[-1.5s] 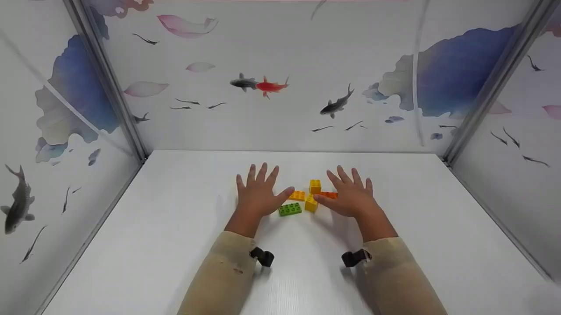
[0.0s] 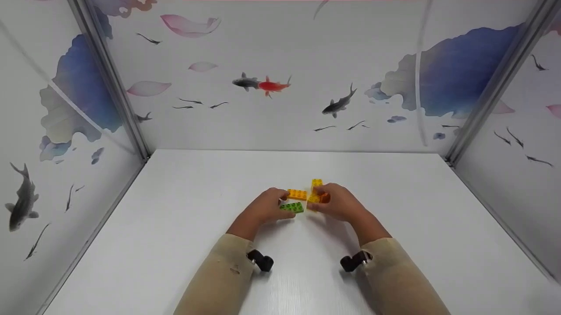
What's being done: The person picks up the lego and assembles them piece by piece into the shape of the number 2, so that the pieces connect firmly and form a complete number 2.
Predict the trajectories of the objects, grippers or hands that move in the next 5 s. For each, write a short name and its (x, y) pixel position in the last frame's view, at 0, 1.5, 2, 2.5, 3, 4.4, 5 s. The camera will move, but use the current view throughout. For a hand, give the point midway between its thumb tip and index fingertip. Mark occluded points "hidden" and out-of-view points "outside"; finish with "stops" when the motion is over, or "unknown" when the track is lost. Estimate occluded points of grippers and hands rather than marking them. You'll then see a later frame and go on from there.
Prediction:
green flat lego plate: (292, 207) (295, 212) (299, 217) stops
yellow square lego brick: (314, 200) (308, 202) (300, 207) (297, 210) stops
right hand: (314, 199) (311, 199) (304, 205) (299, 209) stops

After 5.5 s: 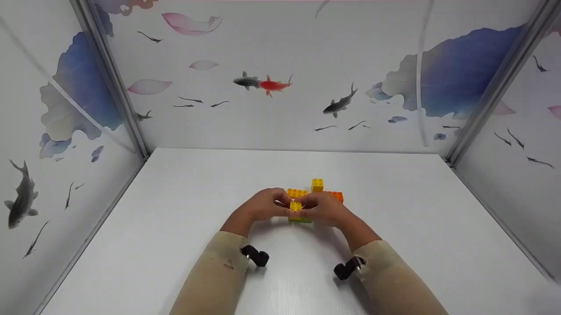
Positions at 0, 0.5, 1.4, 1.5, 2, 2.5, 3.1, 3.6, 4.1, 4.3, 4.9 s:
orange long lego brick: (335, 196) (335, 196) (335, 196) (335, 196) (332, 198) (331, 194) (318, 192) (307, 197) (303, 203) stops
right hand: (298, 210) (310, 198) (339, 194) (339, 195) (338, 197) (338, 195) (323, 193) (313, 198) (309, 203) stops

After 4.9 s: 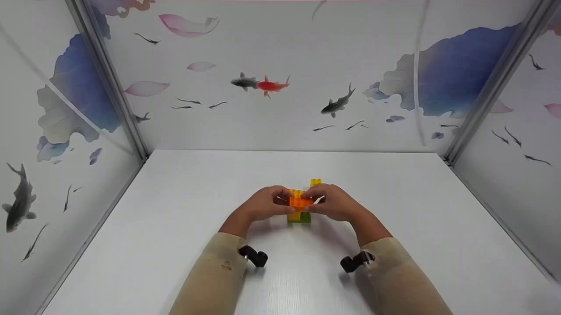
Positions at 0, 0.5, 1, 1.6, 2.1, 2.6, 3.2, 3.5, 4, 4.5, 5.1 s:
yellow square lego brick: (316, 182) (316, 182) (316, 182) (316, 182) (316, 182) (316, 182) (316, 186) (316, 185) (314, 184) (313, 186) (310, 193)
right hand: (307, 205) (307, 205) (306, 205) (306, 205) (314, 191) (326, 180) (321, 186) (322, 184) (319, 183) (317, 185) (314, 193)

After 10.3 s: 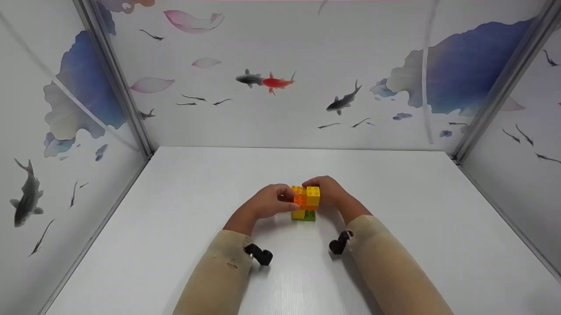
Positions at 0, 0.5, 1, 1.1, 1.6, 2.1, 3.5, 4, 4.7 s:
yellow-orange flat lego plate: (300, 190) (306, 182) (313, 173) (313, 173) (313, 180) (308, 186) stops
right hand: (310, 191) (315, 184) (321, 176) (321, 176) (320, 181) (316, 187) stops

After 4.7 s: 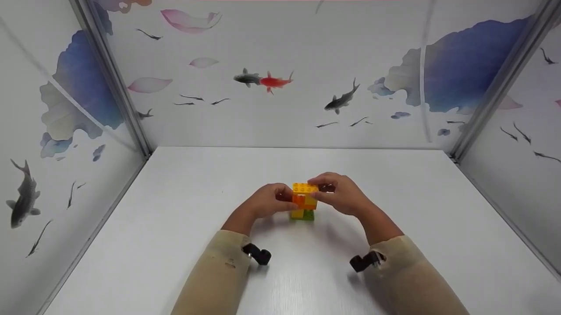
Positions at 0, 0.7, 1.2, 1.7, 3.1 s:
yellow square lego brick: (310, 199) (310, 199) (310, 199) (310, 199) (310, 188)

